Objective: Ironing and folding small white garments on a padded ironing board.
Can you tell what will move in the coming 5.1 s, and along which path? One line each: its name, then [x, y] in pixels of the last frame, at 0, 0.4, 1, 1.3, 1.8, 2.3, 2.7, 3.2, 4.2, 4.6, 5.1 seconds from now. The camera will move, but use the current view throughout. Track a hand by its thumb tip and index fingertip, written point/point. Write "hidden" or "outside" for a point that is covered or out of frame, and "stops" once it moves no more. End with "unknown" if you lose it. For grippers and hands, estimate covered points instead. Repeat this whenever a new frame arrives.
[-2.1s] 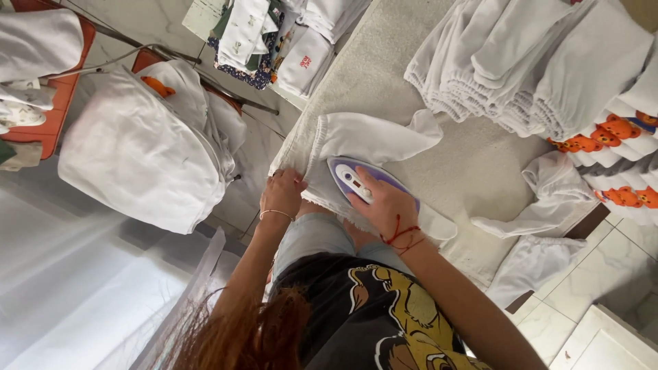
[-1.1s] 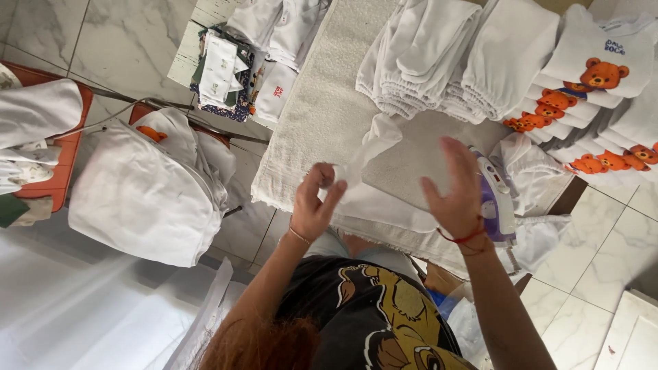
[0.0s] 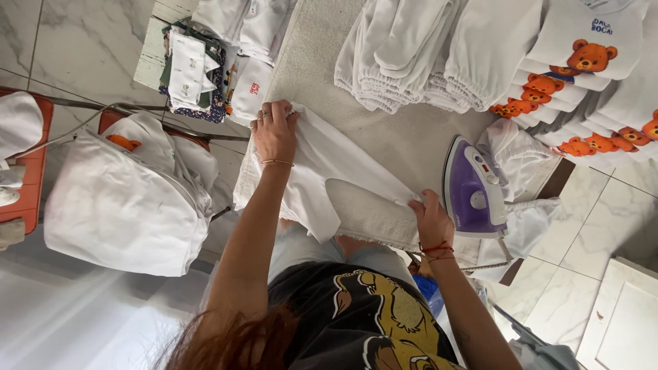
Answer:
purple and white iron: [474, 191] [474, 191] [469, 188] [395, 199] [366, 181] [339, 163] [334, 154] [317, 164] [471, 190] stops
white footed baby pants: [319, 164] [309, 163] [311, 160] [317, 159] [306, 159] [295, 169] [299, 171] [295, 160] [350, 183] [390, 216] [331, 178]
left hand: [299, 113]/[283, 112] [387, 202]/[399, 186] [400, 227]/[422, 205] [292, 138]/[274, 130] [282, 130]/[268, 133] [275, 178]/[260, 185] [276, 182]/[273, 192] [271, 194]/[268, 203] [331, 215]/[315, 211] [410, 240]/[416, 215] [280, 169]/[265, 157]
right hand: [412, 202]/[424, 196] [403, 202]/[407, 201] [466, 183]/[491, 168] [391, 206]/[399, 182] [360, 190]/[366, 162] [332, 175]/[333, 145] [322, 164]/[319, 135] [307, 181]/[286, 162] [410, 202]/[439, 164] [375, 253]/[371, 234] [400, 202]/[404, 198]

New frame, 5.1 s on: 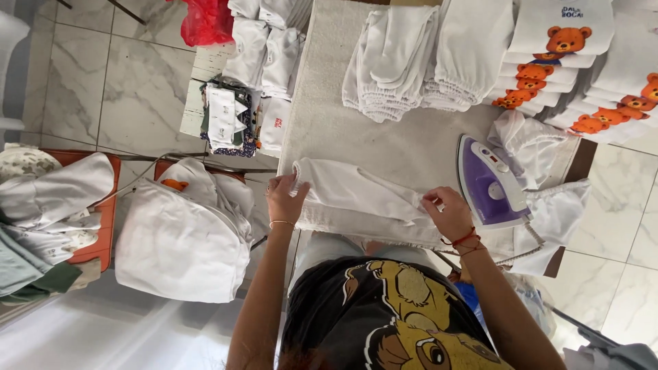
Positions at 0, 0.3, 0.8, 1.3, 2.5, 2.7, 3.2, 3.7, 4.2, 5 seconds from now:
white footed baby pants: [355, 190] [354, 191] [357, 186] [356, 186] [358, 191] [351, 189] [355, 188] [354, 188] [356, 189] [471, 190]
left hand: [309, 187]/[295, 178] [308, 180]/[296, 182] [311, 185]/[292, 176] [312, 189]/[291, 183] [320, 187]/[315, 165] [405, 222]/[420, 197] [404, 229]/[418, 215] [405, 219]/[417, 215] [406, 219]/[419, 214] [486, 203]/[460, 194]
right hand: [422, 202]/[425, 198] [412, 219]/[422, 217] [431, 202]/[428, 193] [415, 204]/[419, 202] [427, 210]/[430, 203] [428, 207]/[432, 201] [430, 209]/[432, 200] [429, 209]/[432, 201] [429, 209]/[432, 201] [481, 217]/[479, 204]

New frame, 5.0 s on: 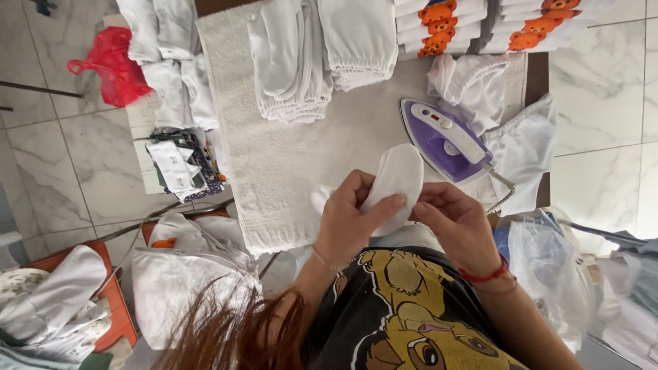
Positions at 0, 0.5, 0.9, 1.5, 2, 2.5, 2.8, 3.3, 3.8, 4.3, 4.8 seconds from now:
white footed baby pants: [393, 185] [398, 213] [404, 217] [406, 218] [399, 218] [400, 218] [399, 214] [341, 211] [319, 207] [322, 202] [316, 198]
left hand: [402, 201]/[382, 194] [417, 237]/[392, 220] [418, 241]/[397, 223] [416, 242]/[396, 220] [407, 239]/[386, 202] [392, 242]/[382, 194] [401, 236]/[391, 206] [251, 205]/[254, 200] [243, 202]/[238, 204] [248, 205]/[237, 198] [388, 211]/[380, 206]
right hand: [414, 207]/[412, 191] [428, 221]/[421, 220] [436, 224]/[427, 233] [436, 229]/[423, 235] [428, 230]/[421, 230] [428, 225]/[421, 222] [428, 220]/[420, 218] [402, 201]/[403, 187] [365, 227]/[363, 214] [384, 196]/[397, 186] [391, 199]/[388, 188]

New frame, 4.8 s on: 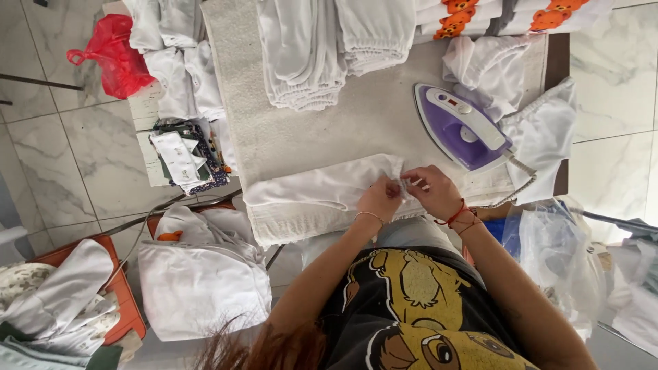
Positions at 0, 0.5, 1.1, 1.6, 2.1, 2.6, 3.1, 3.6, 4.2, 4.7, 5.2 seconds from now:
white footed baby pants: [329, 185] [332, 185] [343, 189] [444, 261] [443, 310] [431, 322] [459, 357] outside hidden hidden hidden
white footed baby pants: hidden hidden hidden hidden hidden [359, 332] [405, 356] outside outside [499, 231] [383, 154]
left hand: [404, 197]/[395, 192] [400, 193]/[395, 194] [397, 211]/[392, 210] [450, 296]/[451, 271] [442, 313]/[445, 295] [435, 331]/[424, 314] outside/[461, 356] outside outside [551, 354]/[582, 278] [306, 132]/[308, 124]
right hand: [407, 185]/[404, 173] [407, 192]/[407, 191] [418, 200]/[413, 202] [452, 308]/[455, 295] [400, 297]/[399, 293] [390, 316]/[391, 317] outside outside outside [475, 256]/[507, 233] [461, 185]/[454, 160]

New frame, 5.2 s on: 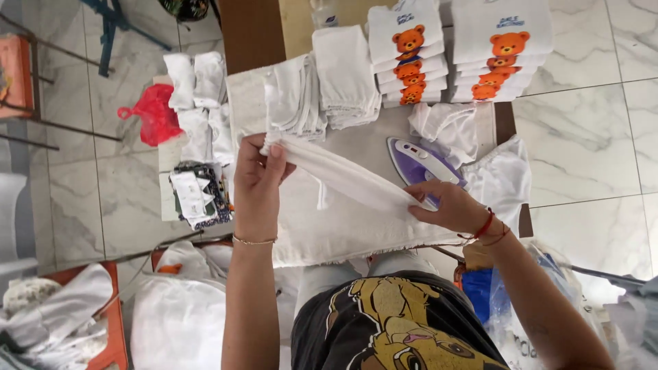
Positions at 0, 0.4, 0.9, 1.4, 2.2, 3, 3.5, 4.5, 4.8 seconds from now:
white footed baby pants: [339, 175] [310, 189] [296, 190] [304, 209] [299, 213] [292, 209] [289, 207] [290, 210] [295, 212]
left hand: [273, 145]/[277, 143] [203, 157]/[215, 157] [255, 217]/[249, 207] [266, 237]/[259, 221] [375, 245]/[366, 229] [334, 222]/[332, 224] [337, 227]/[336, 220] [347, 220]/[342, 221] [380, 246]/[380, 229]
right hand: [412, 210]/[407, 189] [399, 201]/[400, 192] [399, 203]/[396, 207] [382, 227]/[381, 219] [373, 220]/[384, 213] [350, 199]/[350, 204] [335, 217]/[339, 213] [350, 207]/[351, 204] [402, 192]/[395, 208]

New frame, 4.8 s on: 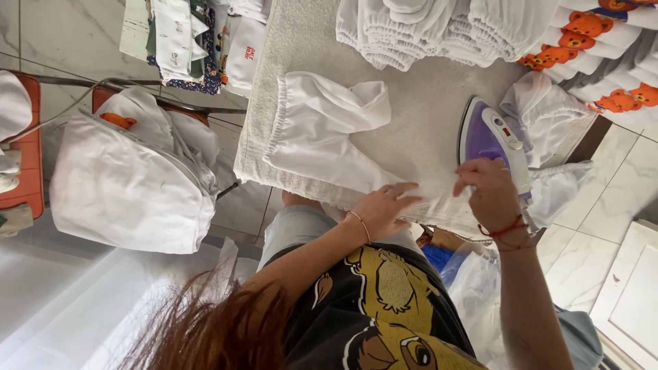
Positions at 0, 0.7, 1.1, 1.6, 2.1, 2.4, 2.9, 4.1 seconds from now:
purple and white iron: [493, 147] [490, 148] [425, 195] [326, 167] [375, 180] [335, 165] [475, 154] [494, 157]
white footed baby pants: [324, 132] [329, 133] [318, 136] [305, 125] [306, 135] [304, 126] [323, 147] [314, 133]
left hand: [409, 218]/[420, 201] [275, 144]/[256, 140] [279, 154]/[264, 144] [258, 153]/[252, 148] [256, 152]/[252, 148] [256, 151]/[253, 150] [313, 116]/[291, 130] [403, 159]/[393, 155]
right hand: [470, 174]/[452, 188] [491, 155]/[522, 142] [414, 207]/[413, 186] [310, 187]/[300, 159] [356, 199]/[354, 172] [314, 182]/[308, 153] [454, 150]/[481, 111] [413, 163]/[413, 154]

